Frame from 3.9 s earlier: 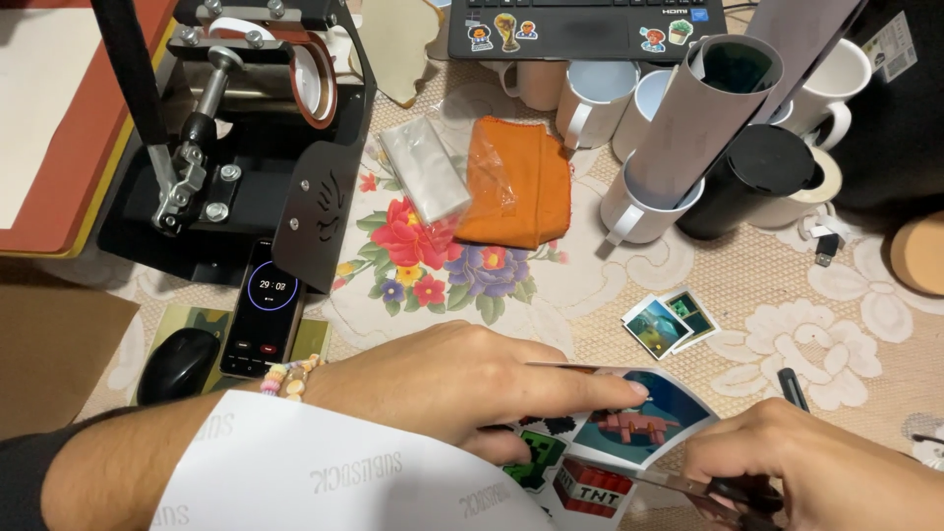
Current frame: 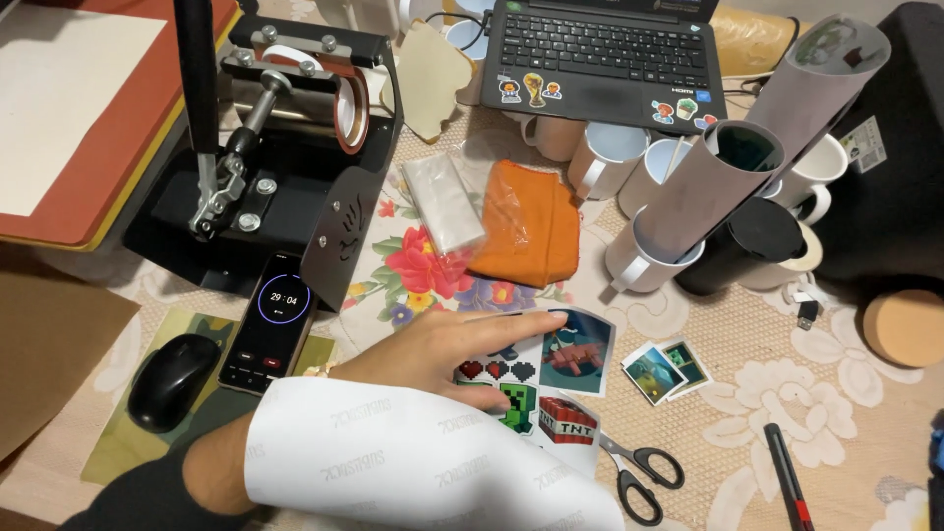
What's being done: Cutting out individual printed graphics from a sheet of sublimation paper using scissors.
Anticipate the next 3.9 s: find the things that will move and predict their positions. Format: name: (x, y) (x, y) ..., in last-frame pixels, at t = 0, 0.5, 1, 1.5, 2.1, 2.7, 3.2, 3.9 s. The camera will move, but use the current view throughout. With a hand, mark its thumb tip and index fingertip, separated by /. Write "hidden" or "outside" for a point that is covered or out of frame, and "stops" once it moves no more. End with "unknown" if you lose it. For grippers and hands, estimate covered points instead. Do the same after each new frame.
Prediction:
black-handled scissors: (627, 462) (617, 463) (662, 471) (655, 497) (659, 504) (673, 514) (683, 506) outside
printed sublimation paper sheet: (443, 445) (430, 444) (428, 446) (417, 465) (419, 488) (419, 510) (421, 509) (428, 503)
left hand: (507, 407)/(557, 319) (497, 413)/(581, 314) (497, 418)/(582, 322) (502, 442)/(601, 352) (505, 473)/(643, 402) outside/(666, 478) (538, 519)/(672, 450) (509, 499)/(682, 439)

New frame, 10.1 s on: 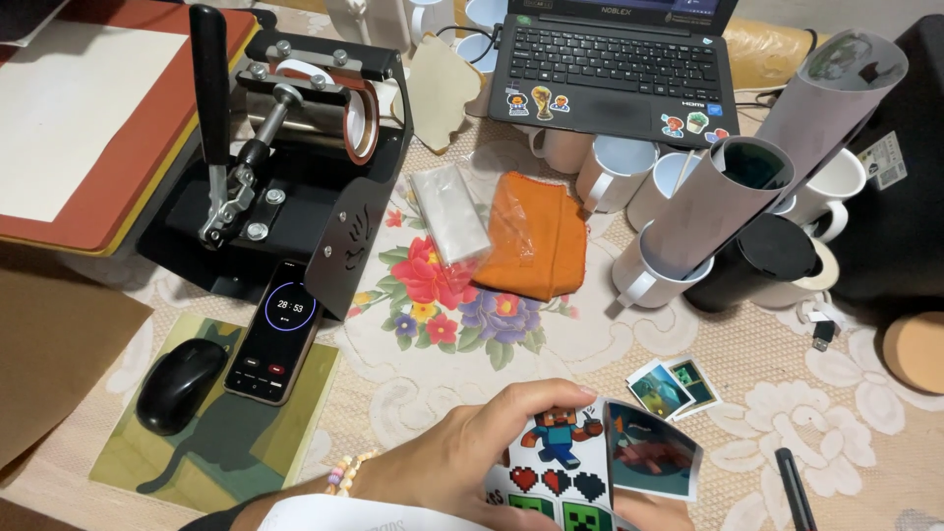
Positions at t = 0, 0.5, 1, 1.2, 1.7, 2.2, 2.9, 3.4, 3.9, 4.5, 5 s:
black-handled scissors: hidden hidden (626, 462) (646, 462) (724, 463) (722, 473) (775, 480) (784, 516) (730, 523) outside outside
printed sublimation paper sheet: (450, 516) (454, 513) (476, 510) (482, 509) (511, 522) (512, 524) (517, 506) (506, 501) (424, 486) stops
left hand: (553, 529)/(584, 392) (559, 529)/(591, 395) outside/(616, 405) outside/(615, 408) (561, 506)/(619, 399) (568, 505)/(626, 393) (583, 465)/(615, 387) (578, 479)/(624, 432) (524, 483)/(618, 424) (529, 504)/(632, 462) (537, 504)/(638, 461)

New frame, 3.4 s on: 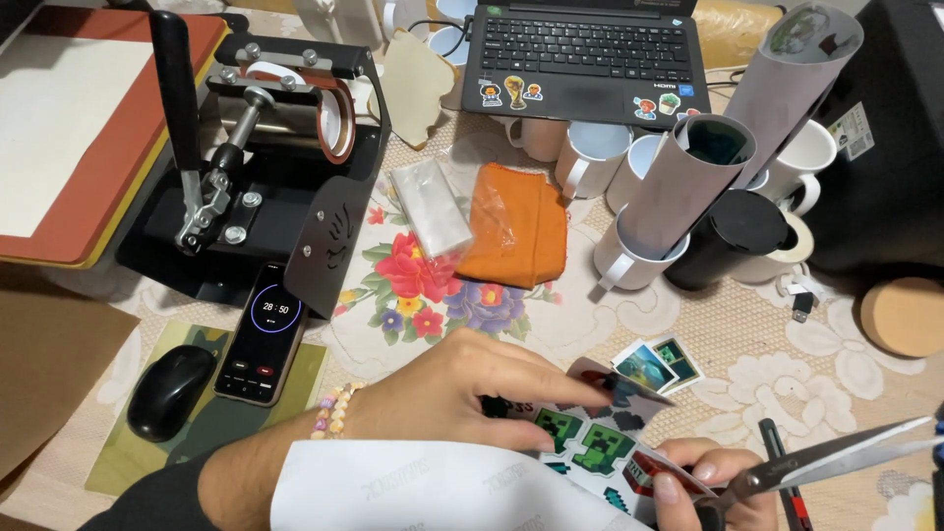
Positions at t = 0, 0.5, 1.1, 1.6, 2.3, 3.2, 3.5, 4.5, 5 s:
black-handled scissors: (764, 478) (715, 489) (668, 526) (656, 525) (632, 511) (622, 507) (620, 506) (617, 504) (611, 500)
printed sublimation paper sheet: (494, 479) (408, 466) (401, 471) (406, 467) (409, 459) (405, 461) (402, 463) (411, 460) (413, 455)
left hand: (558, 450)/(600, 403) (506, 458)/(593, 395) (511, 478)/(608, 430) (519, 477)/(614, 429) (517, 474)/(609, 423) (515, 479)/(609, 430) (514, 481)/(606, 431) (516, 477)/(607, 429) (520, 475)/(609, 422)
right hand: (660, 472)/(698, 475) outside outside outside/(709, 529) outside/(702, 520) outside outside outside (631, 526)/(680, 526)

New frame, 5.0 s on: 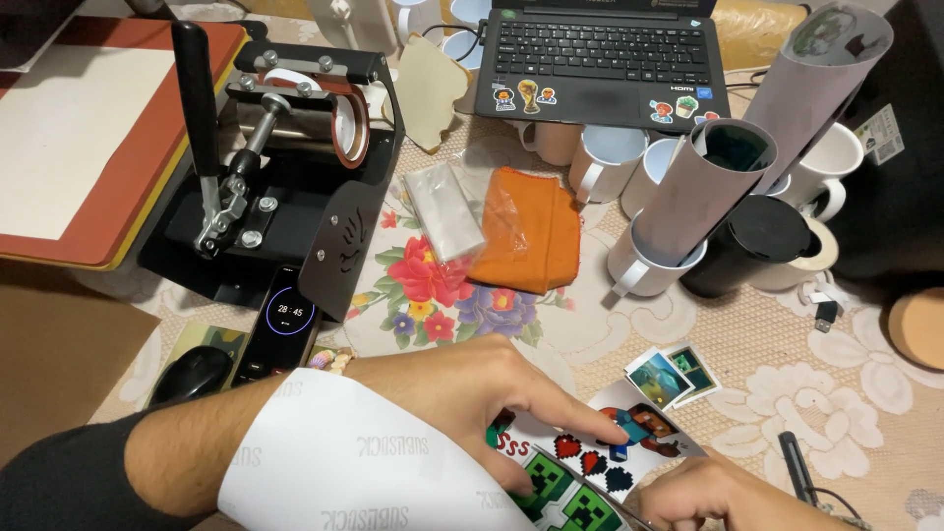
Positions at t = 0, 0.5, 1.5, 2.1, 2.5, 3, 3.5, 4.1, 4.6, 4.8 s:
black-handled scissors: (622, 513) (618, 514) (618, 515) (616, 513) (615, 506) (609, 501) hidden hidden (709, 431) (714, 438)
printed sublimation paper sheet: (420, 465) (419, 471) (420, 475) (425, 475) (428, 474) (432, 477) (447, 486) (490, 488) (522, 448) (513, 454)
Minecraft Steve and hearts cutout: hidden hidden hidden hidden (625, 437) (618, 436) (606, 392) (569, 351) (551, 340) (562, 359)
left hand: (529, 488)/(621, 437) (526, 495)/(620, 445) (525, 498)/(621, 452) (529, 499)/(626, 448) (539, 491)/(628, 426) (532, 492)/(620, 422) (542, 479)/(600, 381) (538, 456)/(570, 359) (521, 393)/(552, 352) (524, 398)/(569, 362)
right hand: outside outside outside outside (641, 529)/outside (633, 530)/outside (609, 519)/(628, 524) (621, 471)/(637, 482) (669, 432)/(676, 440) (675, 431)/(683, 431)

